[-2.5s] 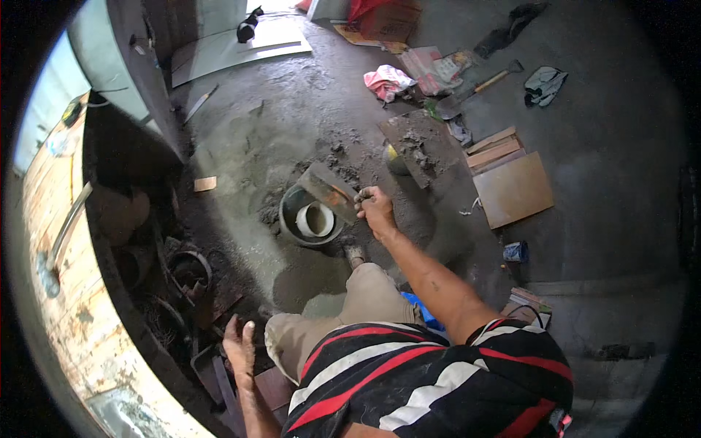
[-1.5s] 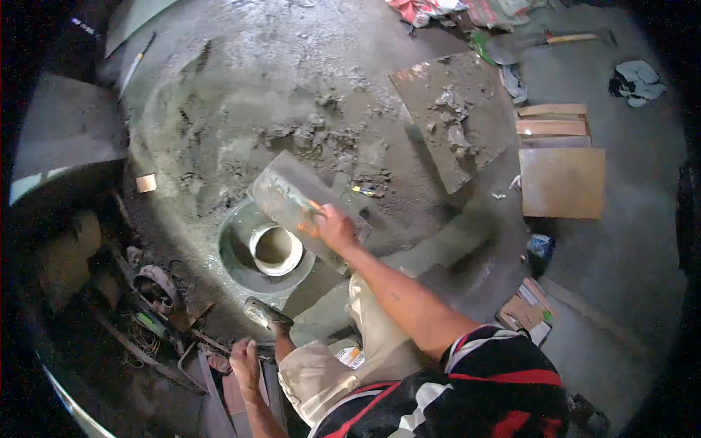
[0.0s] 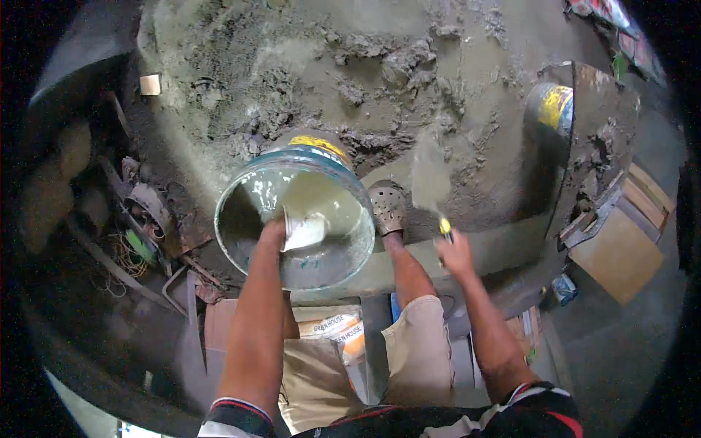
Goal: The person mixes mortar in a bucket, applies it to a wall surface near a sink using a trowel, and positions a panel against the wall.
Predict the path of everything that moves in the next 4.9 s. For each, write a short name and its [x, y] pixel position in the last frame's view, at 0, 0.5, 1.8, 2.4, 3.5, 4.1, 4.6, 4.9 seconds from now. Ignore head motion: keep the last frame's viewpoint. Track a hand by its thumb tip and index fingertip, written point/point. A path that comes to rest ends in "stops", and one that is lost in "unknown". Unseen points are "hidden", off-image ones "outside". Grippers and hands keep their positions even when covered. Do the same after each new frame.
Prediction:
pointed trowel with yellow-black handle: [435, 192] [300, 227] [284, 237] [98, 342] [103, 370] [117, 372] [102, 361] [98, 362]
left hand: [297, 220]/[297, 219] [265, 274]/[314, 247] [343, 276]/[341, 266] [236, 359]/[243, 356] [290, 376]/[293, 371] [264, 374]/[271, 373] [258, 369]/[266, 367] [248, 374]/[257, 371]
right hand: [437, 241]/[444, 243] [325, 291]/[333, 275] [324, 300]/[326, 283] [153, 403]/[162, 400] [98, 387]/[93, 376] [112, 385]/[109, 376] [99, 377]/[94, 368] [95, 378]/[92, 371]

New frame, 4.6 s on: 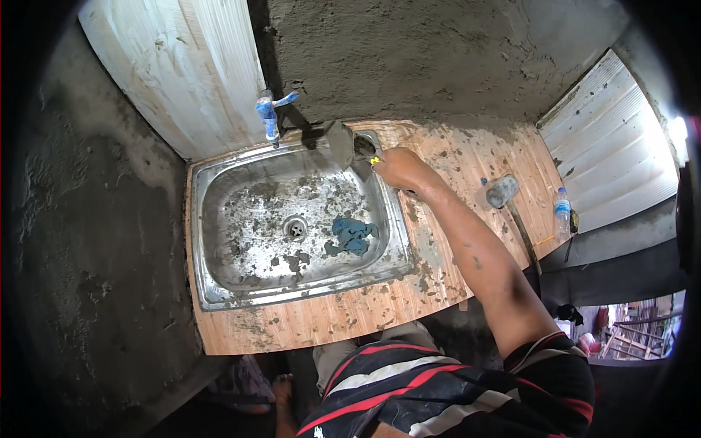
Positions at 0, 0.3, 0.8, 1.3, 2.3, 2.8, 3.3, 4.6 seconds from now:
pointed trowel with yellow-black handle: [349, 148] [359, 145] [400, 143] [379, 142] [469, 144] [462, 139] [372, 142] [351, 111]
left hand: [292, 375]/[288, 378] [297, 373]/[295, 377] [306, 374]/[301, 377] [313, 367]/[311, 370] [317, 359]/[315, 364] [312, 371]/[308, 374] [319, 378]/[316, 381] [345, 388]/[345, 392]
right hand: [376, 167]/[387, 169] [388, 163]/[397, 173] [429, 160]/[435, 163] [413, 157]/[416, 160] [490, 165]/[492, 168] [488, 166]/[492, 175] [414, 161]/[417, 161] [384, 118]/[390, 118]

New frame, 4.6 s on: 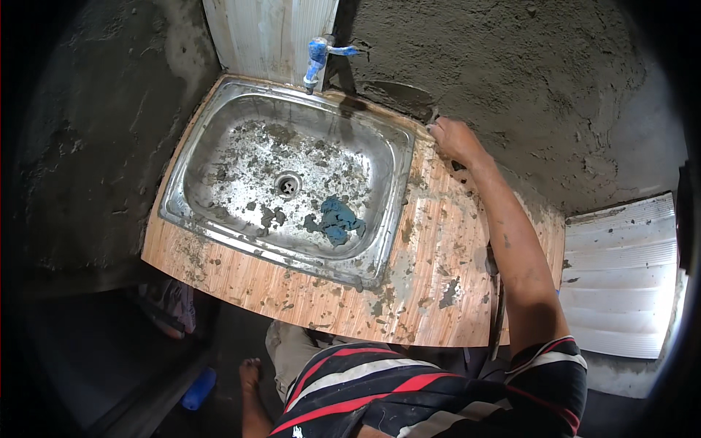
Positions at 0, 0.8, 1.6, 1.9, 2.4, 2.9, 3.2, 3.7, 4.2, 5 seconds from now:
pointed trowel with yellow-black handle: [405, 103] [405, 97] [409, 114] [397, 99] [390, 96] [404, 107] [379, 108] [473, 158] [395, 118] [362, 103]
left hand: [257, 358]/[256, 362] [256, 356]/[255, 359] [250, 355]/[248, 358] [247, 352]/[247, 355] [251, 354]/[250, 357] [247, 343]/[246, 346] [246, 353]/[244, 355] [235, 336]/[234, 339] [232, 333]/[230, 335] [237, 354]/[235, 357]
right hand: [432, 127]/[439, 131] [430, 124]/[437, 129] [441, 140]/[449, 143] [425, 125]/[432, 130] [415, 123]/[424, 129] [430, 128]/[439, 136] [402, 132]/[411, 137] [486, 185]/[493, 197] [411, 147]/[423, 150] [384, 126]/[391, 128]

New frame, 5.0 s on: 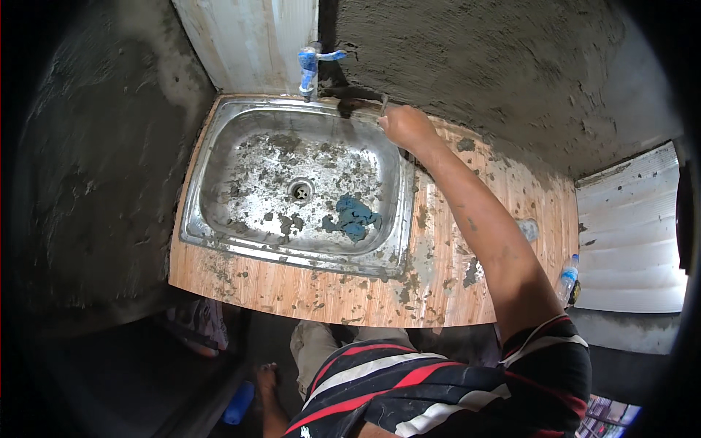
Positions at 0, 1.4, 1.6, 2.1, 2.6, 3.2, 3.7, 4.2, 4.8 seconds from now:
pointed trowel with yellow-black handle: [359, 102] [400, 126] [427, 134] [508, 159] [415, 115] [473, 133] [541, 165] [495, 144] [517, 161]
left hand: [273, 362]/[272, 366] [259, 343]/[260, 342] [246, 336]/[244, 336] [281, 348]/[280, 349] [283, 359]/[284, 359] [290, 360]/[290, 359] [277, 332]/[279, 338] [294, 343]/[295, 346] [296, 346]/[292, 348]
right hand: [384, 120]/[391, 121] [407, 145]/[405, 157] [437, 154]/[434, 164] [504, 176]/[508, 189] [429, 134]/[432, 140] [481, 151]/[487, 161] [533, 182]/[536, 186] [489, 160]/[491, 168] [521, 180]/[525, 187]

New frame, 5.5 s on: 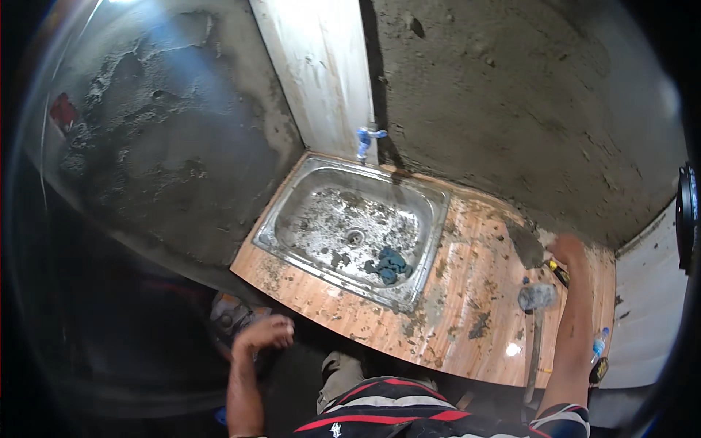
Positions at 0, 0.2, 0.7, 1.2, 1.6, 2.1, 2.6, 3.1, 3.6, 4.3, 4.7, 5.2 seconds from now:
left hand: [291, 330]/[293, 331] [250, 193]/[257, 188] outside outside outside outside outside outside [268, 2]/outside [269, 1]/outside [290, 29]/[286, 14] [466, 381]/[492, 353]
right hand: [553, 245]/[560, 246] [494, 187]/[497, 194] [379, 85]/[389, 91] [372, 88]/[383, 89] [366, 88]/[377, 89] [373, 87]/[384, 90] [383, 83]/[387, 86] [370, 83]/[381, 90] [370, 81]/[380, 87] [377, 98]/[387, 103] [507, 249]/[508, 257] [551, 289]/[552, 288]

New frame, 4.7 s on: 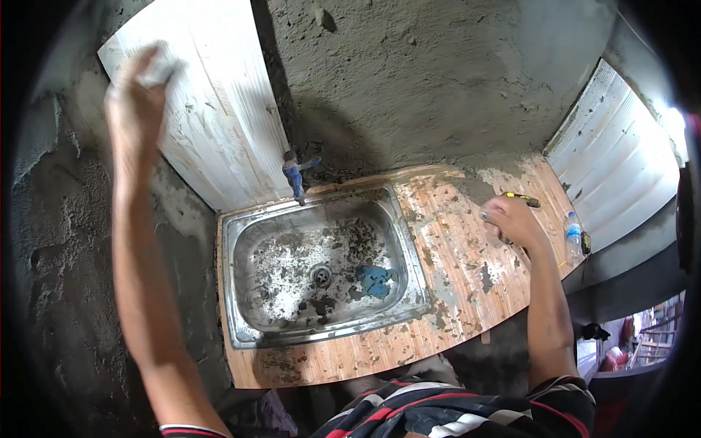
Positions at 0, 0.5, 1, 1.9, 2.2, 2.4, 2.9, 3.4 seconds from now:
left hand: [160, 65]/[150, 45] [563, 334]/[569, 307] [302, 276]/[298, 273] [352, 197]/[337, 201] [331, 249]/[315, 244] [329, 274]/[314, 270] [328, 331]/[299, 328] [331, 330]/[300, 328]
right hand: [487, 213]/[488, 217] [525, 219]/[524, 217] [518, 235]/[517, 235] [475, 257]/[475, 255] [472, 260]/[471, 257] [475, 256]/[474, 254] [467, 244]/[467, 245] [468, 247]/[468, 246]

